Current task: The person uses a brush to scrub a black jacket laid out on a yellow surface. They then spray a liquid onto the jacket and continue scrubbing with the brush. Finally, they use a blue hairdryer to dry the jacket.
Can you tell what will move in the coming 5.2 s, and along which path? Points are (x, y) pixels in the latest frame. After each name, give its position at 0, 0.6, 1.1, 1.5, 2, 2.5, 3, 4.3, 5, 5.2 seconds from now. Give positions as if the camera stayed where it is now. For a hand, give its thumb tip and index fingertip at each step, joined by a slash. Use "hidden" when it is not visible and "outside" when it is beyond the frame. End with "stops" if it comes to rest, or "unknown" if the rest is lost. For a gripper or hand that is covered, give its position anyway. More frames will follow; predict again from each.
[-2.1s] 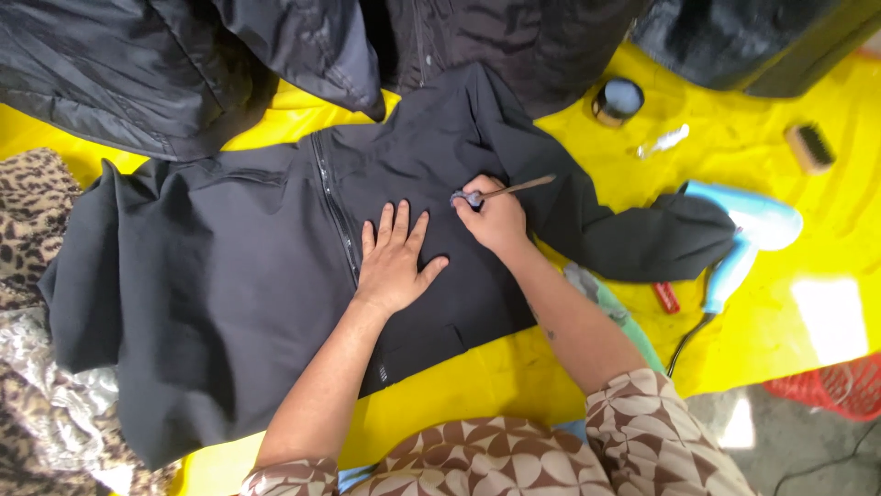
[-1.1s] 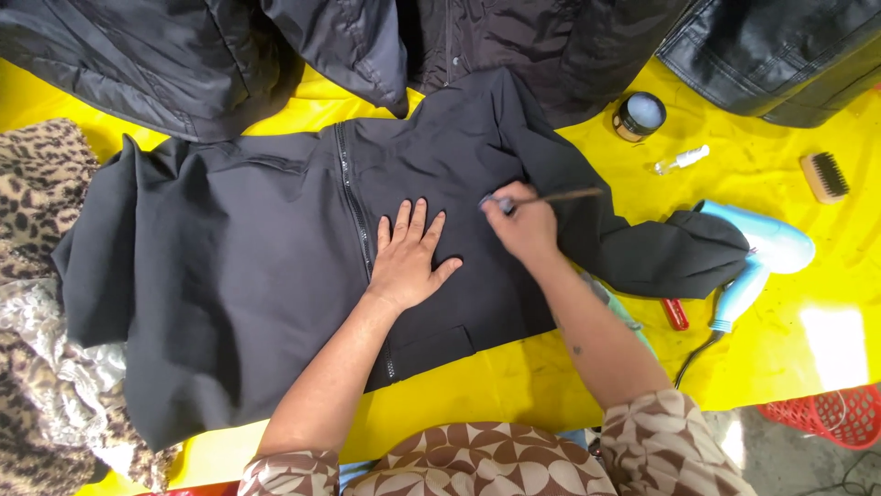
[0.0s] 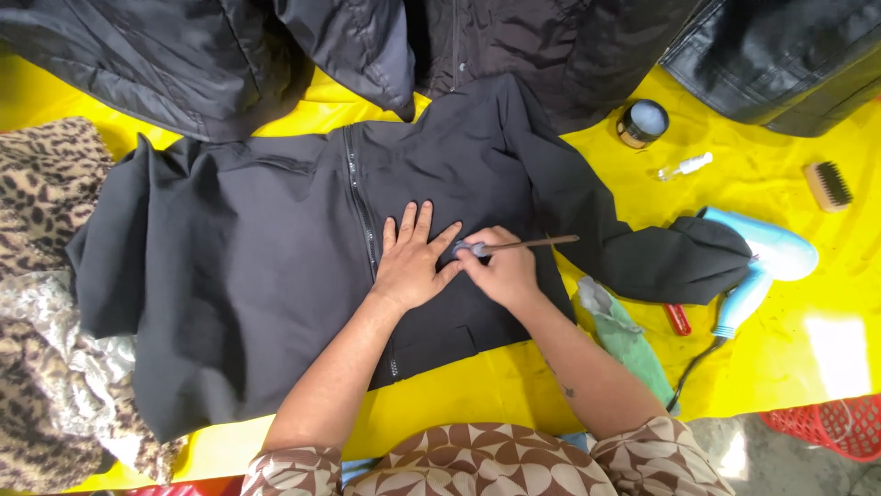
long-handled scrubbing brush: (515, 245) (526, 225) (542, 227) (528, 232) (544, 234) (542, 221) (548, 207) (542, 219) (531, 218) (526, 210)
right hand: (459, 254)/(468, 242) (468, 244)/(478, 236) (493, 239)/(503, 233) (474, 247)/(482, 239) (491, 249)/(501, 240) (495, 231)/(507, 225) (500, 222)/(509, 217) (491, 234)/(502, 227) (469, 233)/(477, 223) (475, 229)/(482, 220)

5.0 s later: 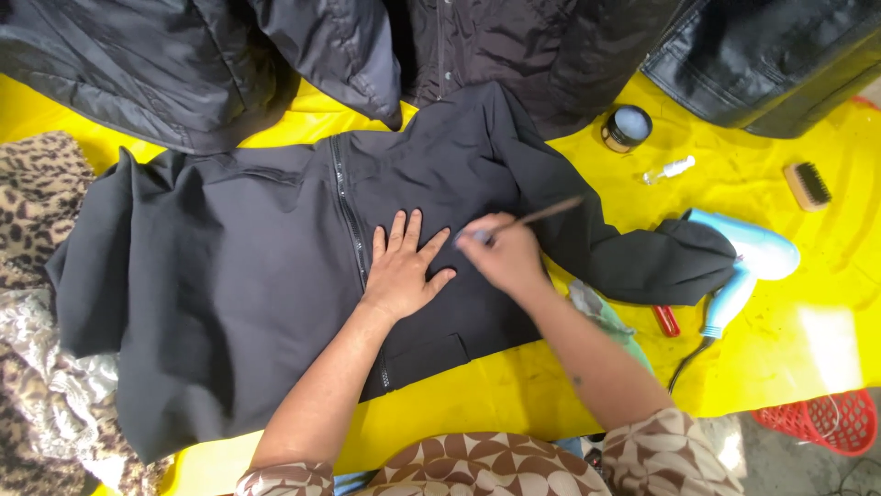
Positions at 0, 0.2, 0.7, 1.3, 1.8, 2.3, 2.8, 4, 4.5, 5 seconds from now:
long-handled scrubbing brush: (518, 223) (512, 215) (497, 223) (498, 226) (458, 277) (450, 251) (449, 244) (409, 254) (428, 238) (416, 245)
left hand: (454, 272)/(445, 231) (454, 272)/(444, 231) (452, 272)/(441, 230) (445, 270)/(437, 236) (418, 264)/(426, 244) (413, 260)/(411, 229) (408, 253)/(403, 226) (385, 243)/(393, 221) stops
right hand: (457, 240)/(465, 229) (463, 235)/(470, 226) (449, 238)/(458, 227) (449, 242)/(457, 230) (429, 310)/(431, 299) (405, 291)/(413, 283) (403, 287)/(409, 274) (399, 262)/(403, 249) stops

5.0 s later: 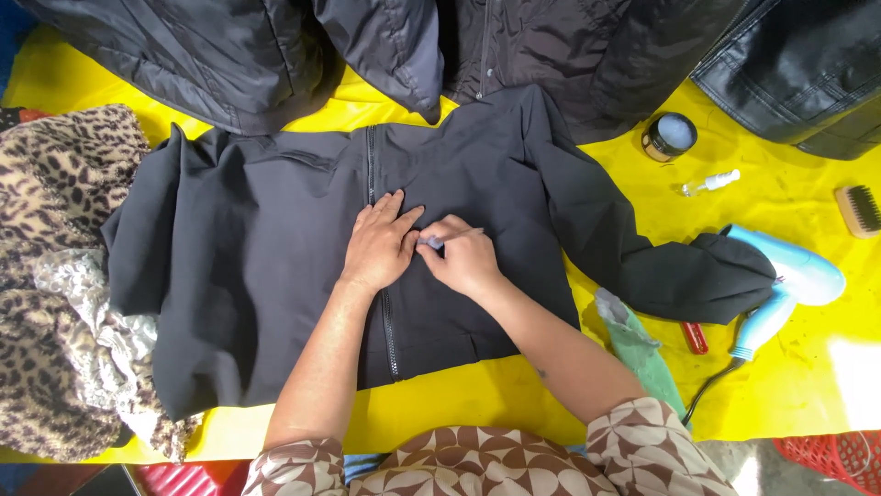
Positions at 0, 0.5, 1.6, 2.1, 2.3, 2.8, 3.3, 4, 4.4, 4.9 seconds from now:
long-handled scrubbing brush: (445, 238) (439, 244) (455, 251) (447, 252) (438, 290) (441, 287) (445, 270) (489, 261) (444, 276) (436, 279)
right hand: (422, 251)/(425, 240) (424, 248)/(426, 240) (437, 249)/(444, 242) (432, 254)/(440, 245) (413, 298)/(419, 288) (412, 294)/(418, 283) (431, 271)/(436, 261) (428, 261)/(434, 251) (414, 296)/(419, 288) (423, 283)/(430, 272)

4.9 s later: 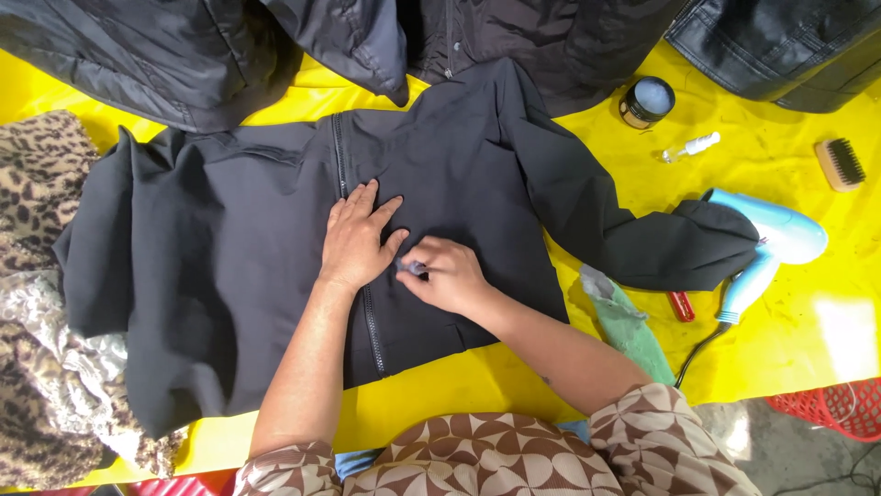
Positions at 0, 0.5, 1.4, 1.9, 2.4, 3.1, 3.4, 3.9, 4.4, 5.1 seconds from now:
long-handled scrubbing brush: (414, 269) (407, 273) (426, 259) (410, 255) (440, 260) (456, 244) (437, 268) (447, 263) (449, 268) (467, 255)
right hand: (401, 275)/(408, 262) (389, 282)/(395, 270) (397, 260)/(402, 249) (398, 259)/(403, 252) (415, 260)/(419, 250) (412, 280)/(419, 267) (414, 266)/(421, 257) (420, 267)/(425, 256) (422, 268)/(427, 258) (415, 283)/(420, 270)

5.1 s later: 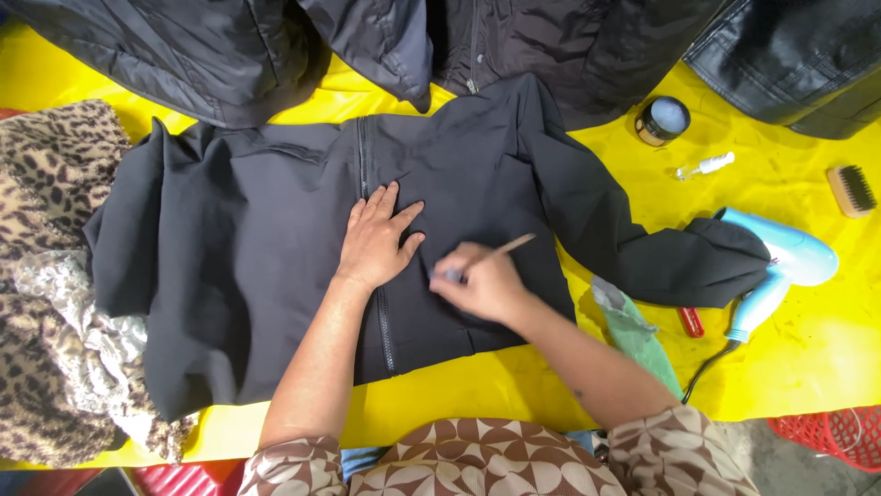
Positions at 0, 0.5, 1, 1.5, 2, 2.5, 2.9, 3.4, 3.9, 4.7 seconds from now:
long-handled scrubbing brush: (483, 258) (502, 249) (504, 240) (513, 244) (522, 231) (559, 217) (550, 224) (551, 217) (542, 206) (516, 217)
left hand: (421, 235)/(420, 207) (444, 246)/(452, 224) (444, 252)/(451, 236) (445, 255)/(452, 233) (446, 255)/(453, 230) (453, 262)/(455, 228) (454, 264)/(453, 227) (419, 232)/(408, 200) (417, 229)/(413, 203) (415, 232)/(415, 202)
right hand: (431, 282)/(437, 270) (437, 264)/(441, 258) (445, 273)/(450, 261) (459, 272)/(462, 262) (473, 232)/(480, 226) (507, 226)/(514, 222) (495, 227)/(502, 226) (496, 224)/(504, 220) (484, 217)/(493, 216) (451, 220)/(458, 216)

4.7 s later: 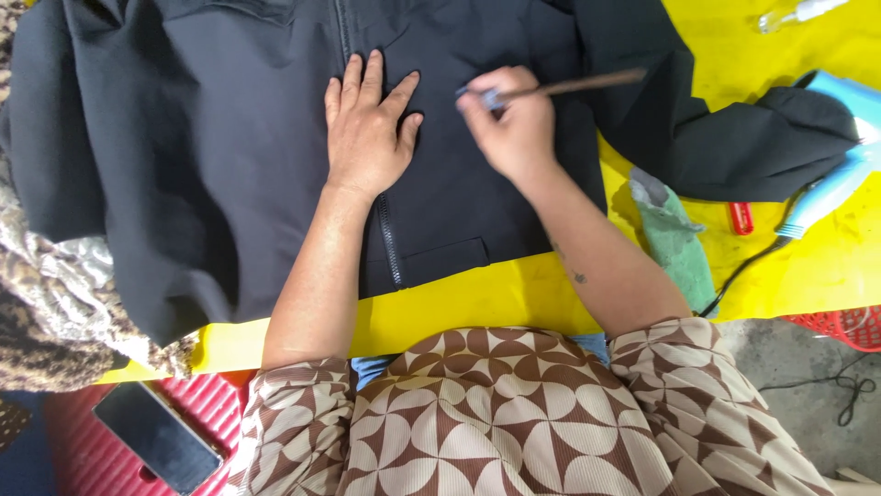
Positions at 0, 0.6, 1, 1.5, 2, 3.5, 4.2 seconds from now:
long-handled scrubbing brush: (551, 90) (537, 109) (570, 78) (567, 75) (564, 83) (587, 83) (524, 143)
right hand: (464, 97)/(473, 90) (454, 112)/(465, 99) (487, 76)/(496, 70) (491, 90)/(504, 79) (491, 89)/(501, 78) (513, 93)/(526, 84) (456, 143)/(463, 129)

